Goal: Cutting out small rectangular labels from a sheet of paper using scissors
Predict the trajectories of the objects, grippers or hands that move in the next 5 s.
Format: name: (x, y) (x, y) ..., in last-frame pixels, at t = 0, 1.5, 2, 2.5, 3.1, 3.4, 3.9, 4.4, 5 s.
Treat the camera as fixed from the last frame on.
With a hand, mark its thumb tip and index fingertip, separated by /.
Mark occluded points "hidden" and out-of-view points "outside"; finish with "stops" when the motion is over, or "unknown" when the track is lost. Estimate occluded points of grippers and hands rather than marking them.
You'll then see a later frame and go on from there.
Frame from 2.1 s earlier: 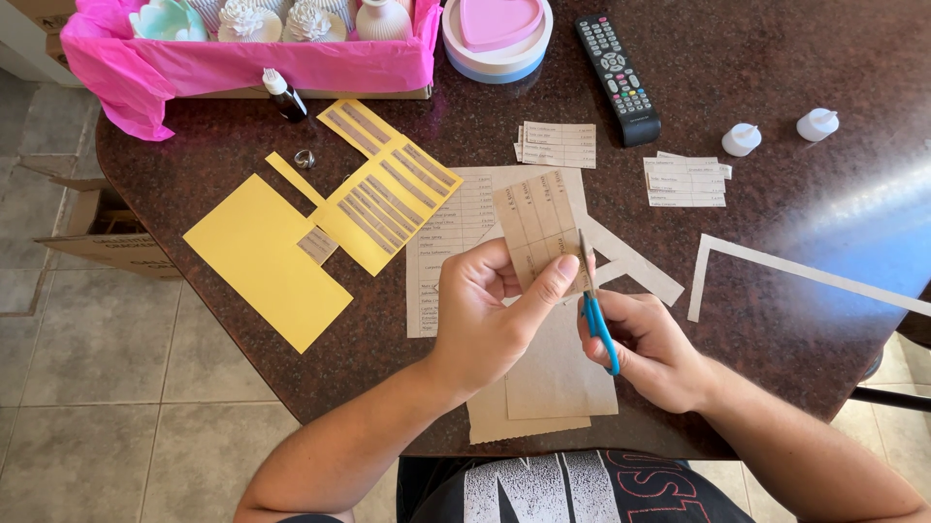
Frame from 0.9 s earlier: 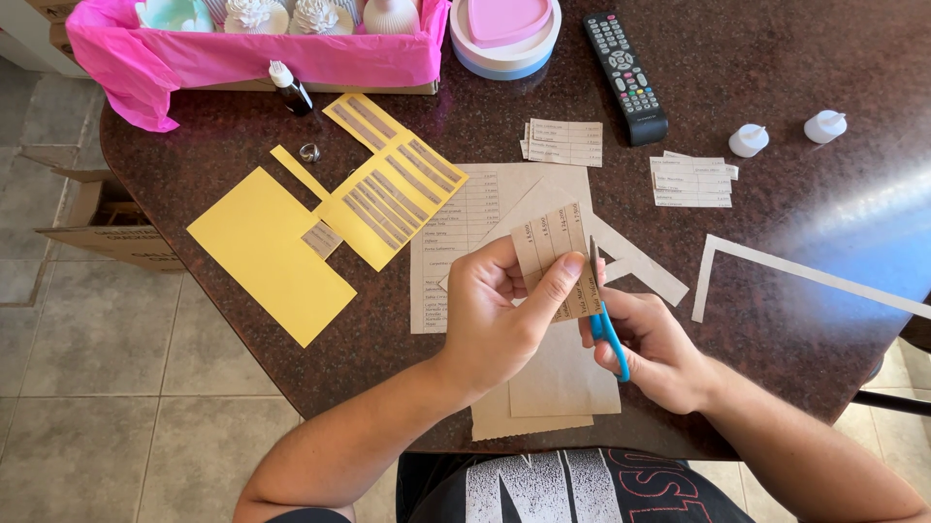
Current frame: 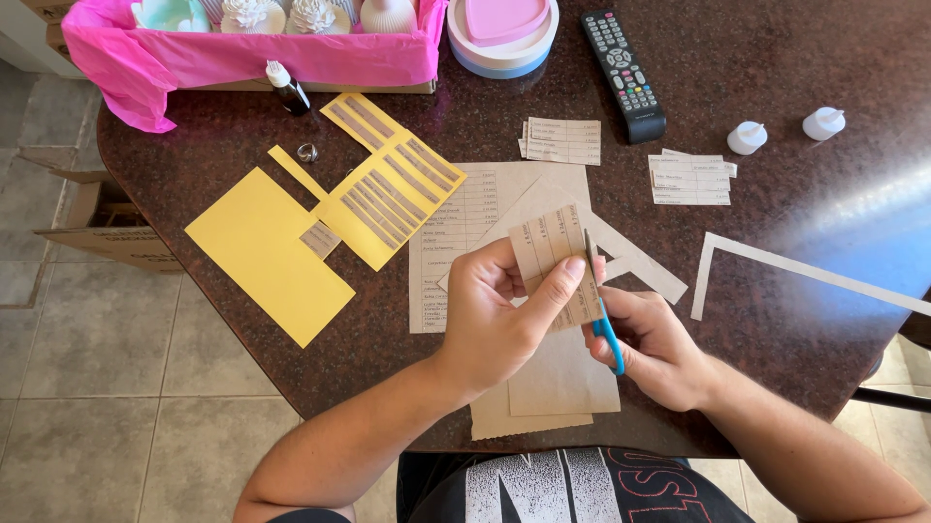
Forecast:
blue-handled scissors: (601, 308) (600, 306) (598, 304) (598, 304) (622, 316) (631, 302) (626, 258) (714, 209) (717, 205)
wide printed kraft label card: (556, 264) (560, 283) (559, 283) (560, 286) (544, 274) (548, 277) (568, 281) (603, 224) (603, 225)
left hand: (596, 255)/(587, 269) (592, 252)/(579, 273) (596, 251)/(580, 273) (593, 255)/(584, 272) (580, 249)/(575, 257) (585, 249)/(578, 255) (590, 307)/(598, 244) (594, 262)/(582, 191) (595, 258)/(580, 189)
right hand: (589, 343)/(592, 350) (586, 341)/(586, 346) (584, 340)/(589, 345) (582, 337)/(589, 345) (643, 382)/(588, 372) (618, 348)/(605, 371) (605, 279)/(647, 277) (654, 237)/(688, 246) (653, 236)/(686, 245)

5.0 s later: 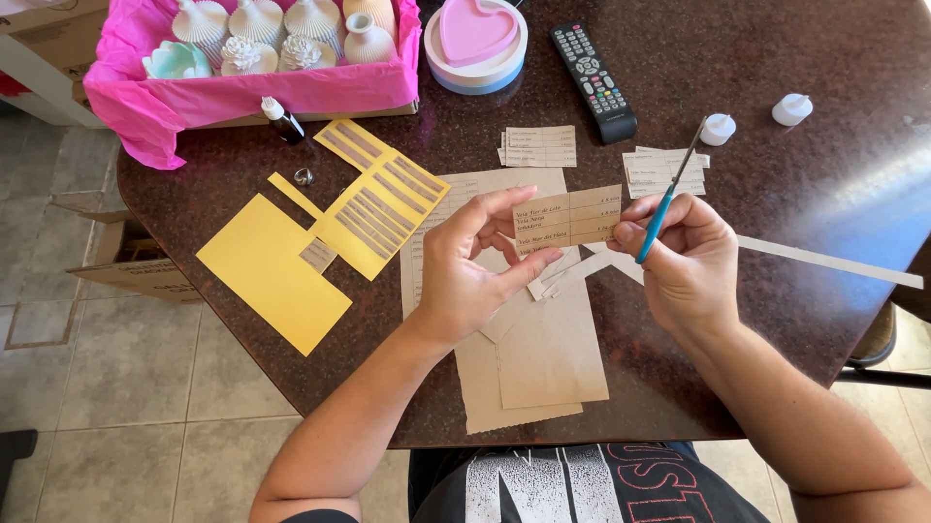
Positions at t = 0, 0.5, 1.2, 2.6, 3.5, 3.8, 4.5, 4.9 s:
blue-handled scissors: (669, 193) (671, 193) (672, 195) (545, 270) (740, 199) (709, 240) (603, 255) (622, 328)
wide printed kraft label card: (567, 219) (568, 220) (567, 223) (508, 191) (812, 224) stops
pile of kraft paper sheets: (519, 314) (519, 314) (519, 314) (519, 314) (519, 314) (519, 314) (586, 337) (640, 364)
L-shaped paper offcut: (803, 256) (803, 256) (803, 256) (803, 256) (803, 256) (755, 246) (670, 266) (586, 332)
left hand: (554, 249)/(531, 187) (554, 249)/(530, 189) (561, 260)/(537, 190) (493, 200)/(477, 183) (523, 355)/(506, 226) (520, 367)/(503, 239) (520, 382)/(522, 319) (543, 392)/(547, 366)
right hand: (615, 227)/(646, 233) (616, 229)/(645, 234) (619, 226)/(649, 233) (565, 290)/(582, 284) (740, 237)/(735, 243) (706, 268)/(732, 276) (616, 275)/(638, 269) (625, 352)/(652, 348)

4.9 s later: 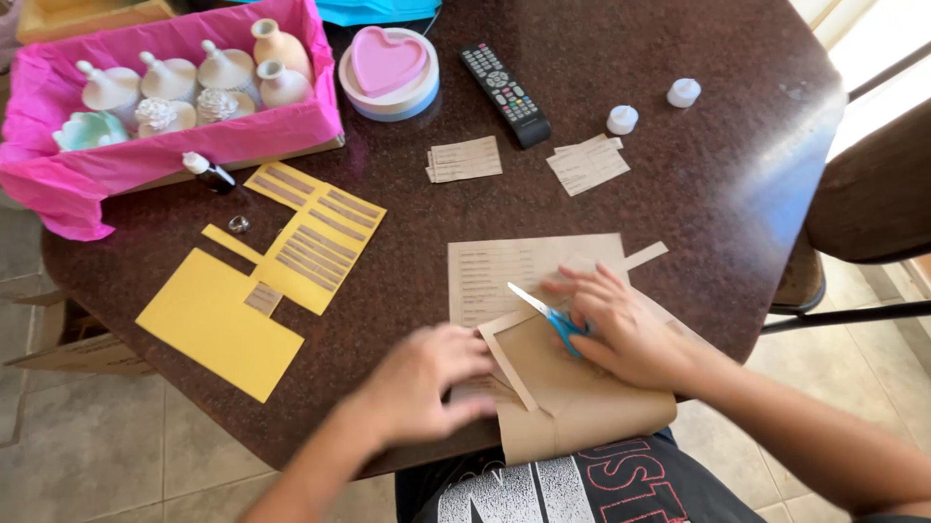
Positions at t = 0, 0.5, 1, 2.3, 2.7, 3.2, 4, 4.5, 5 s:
blue-handled scissors: (553, 317) (609, 326) (684, 203) (573, 357) stops
pile of kraft paper sheets: (560, 346) (607, 336) (676, 246) (665, 203) stops
uneven stack of printed label cards: (588, 164) (598, 156) (511, 235) (526, 244) (525, 245) (588, 179) (652, 157) stops
small stack of printed label cards: (464, 160) (464, 160) (464, 160) (433, 223) (432, 225) (432, 225) (432, 225) (433, 226) (470, 299)
narrow printed paper strip: hidden hidden (535, 212) (518, 211) (518, 211) (518, 211) (503, 207) hidden hidden
left hand: (490, 391)/(491, 366) (584, 193)/(599, 171) (499, 274)/(520, 246) (493, 301)/(482, 252) (510, 340)/(512, 280) (494, 316)/(494, 281) (467, 290)/(461, 266) (420, 273)/(420, 252) (444, 318)/(442, 287)
right hand: (562, 339)/(585, 331) (623, 344)/(645, 341) (691, 227)/(721, 223) (580, 302)/(589, 283) (541, 266)/(538, 212) (610, 197)/(626, 182) (558, 233)/(579, 226) (537, 198)/(545, 176) (490, 287)/(487, 267)

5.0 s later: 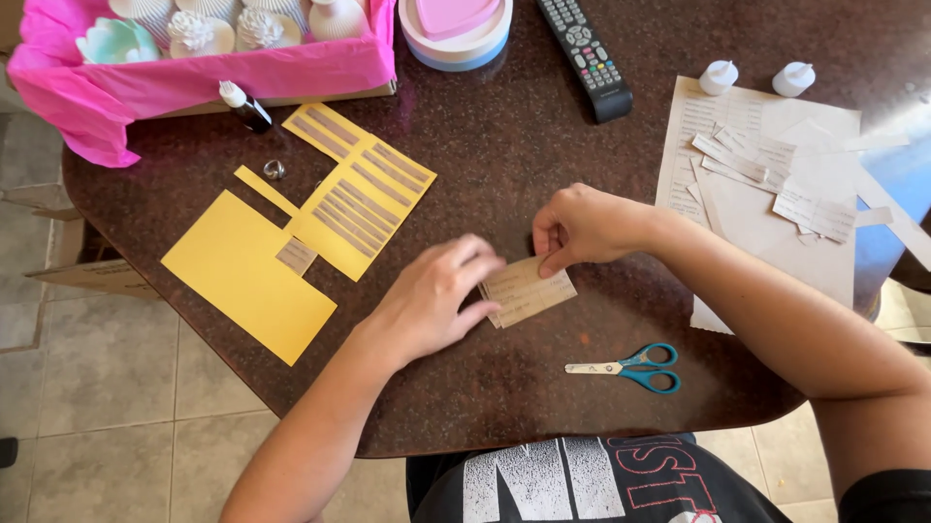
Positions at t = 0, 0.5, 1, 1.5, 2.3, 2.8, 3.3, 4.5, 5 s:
blue-handled scissors: (628, 368) (628, 368) (633, 370) (699, 285) (577, 300) stops
three-row kraft label card: hidden hidden (515, 251) (591, 209) (517, 196) (523, 205) stops
left hand: (496, 308)/(497, 273) (494, 271)/(492, 242) (514, 276)/(507, 238) (587, 236)/(572, 231) (523, 227)/(512, 241) (528, 238)/(520, 252) stops
right hand: (546, 278)/(545, 255) (561, 274)/(566, 273) (668, 390)/(666, 360) (673, 321)/(678, 307) (576, 348)/(575, 328) (576, 345)/(572, 324) (581, 345)/(575, 322) (579, 346)/(586, 335) (577, 343)/(587, 339)

